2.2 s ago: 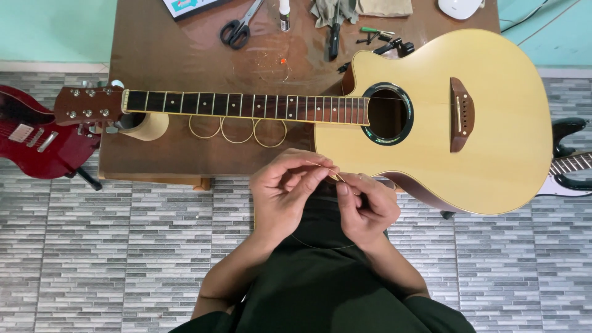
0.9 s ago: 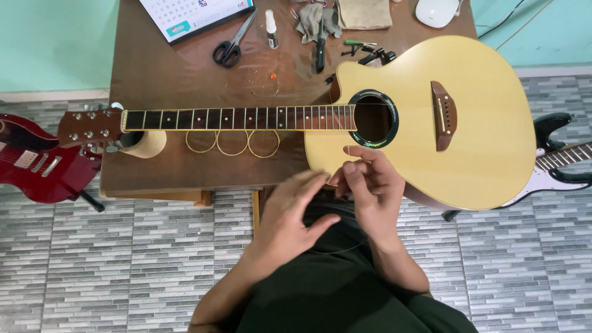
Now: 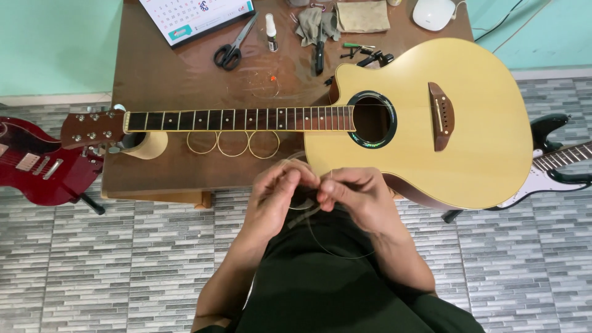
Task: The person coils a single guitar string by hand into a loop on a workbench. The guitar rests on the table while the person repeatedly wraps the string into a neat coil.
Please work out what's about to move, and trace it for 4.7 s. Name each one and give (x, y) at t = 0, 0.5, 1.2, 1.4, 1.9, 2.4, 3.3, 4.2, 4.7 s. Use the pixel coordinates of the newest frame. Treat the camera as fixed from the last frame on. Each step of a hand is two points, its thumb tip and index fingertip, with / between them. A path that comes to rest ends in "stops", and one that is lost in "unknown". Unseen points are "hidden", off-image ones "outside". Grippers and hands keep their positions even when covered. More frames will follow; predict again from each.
bronze guitar string: (314, 196) (322, 190) (318, 190) (321, 187) (318, 184) (323, 185) (315, 190) (322, 190) (325, 190)
left hand: (298, 170)/(316, 176) (306, 167)/(318, 166) (301, 169)/(314, 180) (294, 165)/(308, 181) (278, 165)/(299, 169) (312, 171)/(318, 152) (301, 167)/(311, 169) (308, 168)/(312, 161) (313, 173)/(321, 186)
right hand: (322, 184)/(319, 187) (322, 171)/(318, 167) (328, 165)/(323, 163) (339, 163)/(333, 162) (346, 160)/(342, 161) (336, 169)/(331, 169) (326, 170)/(320, 164) (337, 168)/(335, 162) (335, 165)/(339, 157)

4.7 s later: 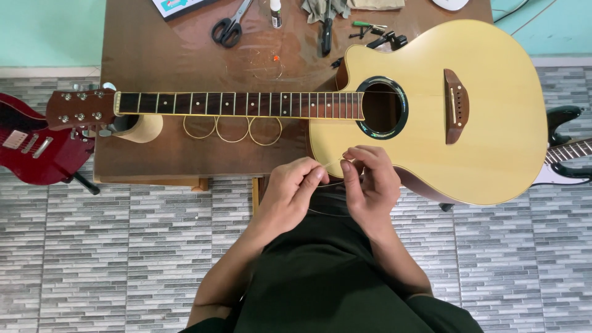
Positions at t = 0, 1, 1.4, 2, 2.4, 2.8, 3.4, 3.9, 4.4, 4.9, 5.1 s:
bronze guitar string: (333, 185) (334, 193) (330, 197) (346, 200) (357, 197) (345, 200) (340, 204) (334, 189) (335, 199) (333, 188) (330, 187)
left hand: (321, 167)/(328, 180) (322, 167)/(321, 196) (321, 166)/(319, 190) (338, 168)/(344, 179) (340, 167)/(350, 168) (332, 180)/(340, 176) (332, 196)/(334, 186) (322, 172)/(326, 175) (332, 186)/(339, 184) (321, 167)/(325, 175) (322, 169)/(328, 176)
right hand: (345, 158)/(349, 151) (331, 181)/(337, 172) (334, 177)/(337, 169) (363, 180)/(357, 187) (372, 178)/(368, 179) (367, 187)/(360, 186) (359, 189)/(350, 197) (350, 172)/(376, 155) (350, 201)/(339, 191) (349, 176)/(366, 163) (339, 173)/(351, 162)

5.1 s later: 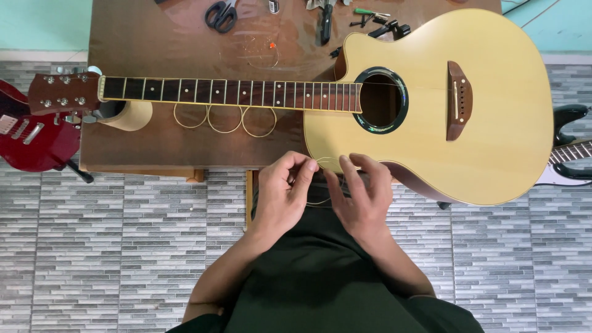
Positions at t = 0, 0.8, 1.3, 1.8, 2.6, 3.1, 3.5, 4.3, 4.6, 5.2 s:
bronze guitar string: (320, 183) (326, 187) (321, 196) (324, 178) (324, 181) (315, 188) (325, 186) (325, 187) stops
left hand: (312, 163)/(317, 171) (326, 176)/(333, 175) (326, 176)/(328, 184) (314, 159)/(318, 167) (318, 160)/(325, 169) (313, 163)/(320, 171) (324, 169)/(329, 169) (319, 162)/(321, 167) (321, 165)/(322, 168) (328, 170)/(332, 169)
right hand: (330, 168)/(343, 157) (339, 181)/(335, 182) (338, 170)/(343, 168) (343, 177)/(362, 170) (338, 159)/(337, 155) (329, 189)/(326, 184) (338, 164)/(330, 175) (344, 159)/(340, 157) (338, 164)/(335, 161) (340, 168)/(340, 168)

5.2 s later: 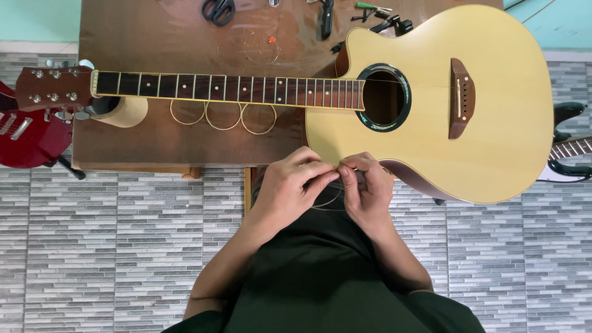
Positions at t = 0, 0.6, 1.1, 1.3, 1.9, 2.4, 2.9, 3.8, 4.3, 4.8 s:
bronze guitar string: (326, 190) (320, 185) (335, 197) (325, 181) (319, 178) (321, 179) (325, 180) (326, 184) (302, 155) (305, 145)
left hand: (331, 169)/(335, 168) (325, 158)/(326, 156) (328, 187)/(329, 197) (319, 166)/(325, 184) (313, 154)/(322, 169) (318, 161)/(326, 175) (324, 170)/(324, 174) (325, 168)/(328, 174) (278, 137)/(289, 155) (272, 140)/(292, 147)
right hand: (343, 167)/(343, 166) (329, 171)/(337, 151) (329, 180)/(329, 195) (330, 181)/(333, 153) (330, 171)/(325, 165) (333, 166)/(330, 161) (334, 160)/(331, 162) (338, 174)/(337, 172) (319, 176)/(317, 190) (359, 160)/(348, 148)

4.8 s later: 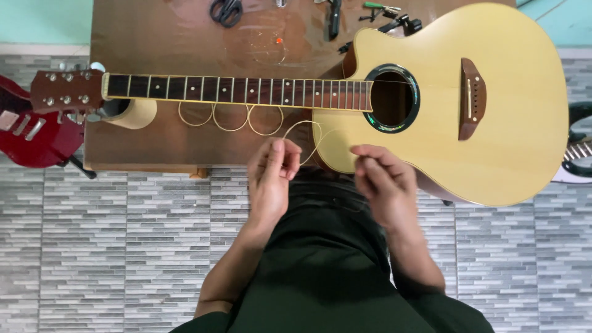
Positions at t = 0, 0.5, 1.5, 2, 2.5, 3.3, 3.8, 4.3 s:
bronze guitar string: (312, 146) (331, 155) (321, 179) (317, 175) (283, 124) (275, 118) (311, 150) (311, 147)
left hand: (279, 141)/(299, 148) (294, 140)/(309, 159) (317, 150)/(326, 170) (313, 153)/(323, 169) (261, 116)/(275, 115) (242, 119)/(258, 122) (273, 145)/(280, 153) (279, 146)/(292, 155)
right hand: (367, 161)/(356, 149) (302, 166)/(304, 159) (340, 151)/(332, 161) (331, 153)/(327, 150) (287, 194)/(301, 165) (310, 179)/(305, 175) (348, 164)/(410, 145) (338, 149)/(342, 135)

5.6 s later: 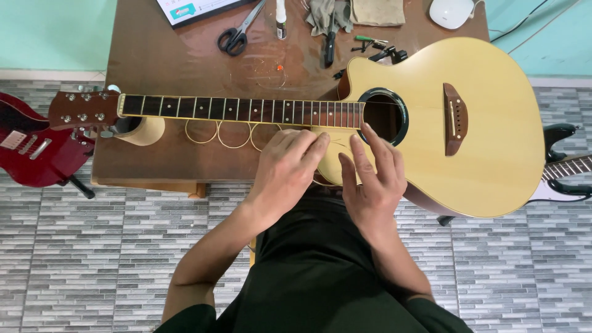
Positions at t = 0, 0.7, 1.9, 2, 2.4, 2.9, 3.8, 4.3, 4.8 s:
bronze guitar string: (326, 161) (326, 157) (320, 162) (317, 166) (325, 168) (313, 179) (317, 171) (322, 183) (317, 176)
left hand: (316, 141)/(330, 138) (329, 154)/(330, 127) (324, 141)/(325, 157) (326, 139)/(327, 158) (314, 142)/(332, 128) (309, 164)/(325, 164) (319, 158)/(310, 126) (321, 165)/(326, 159) (321, 151)/(317, 151)
right hand: (349, 149)/(352, 136) (353, 148)/(348, 153) (334, 151)/(334, 143) (333, 155)/(329, 150) (349, 154)/(342, 145) (331, 157)/(325, 156) (337, 159)/(331, 156) (333, 164)/(331, 174) (327, 159)/(326, 149)

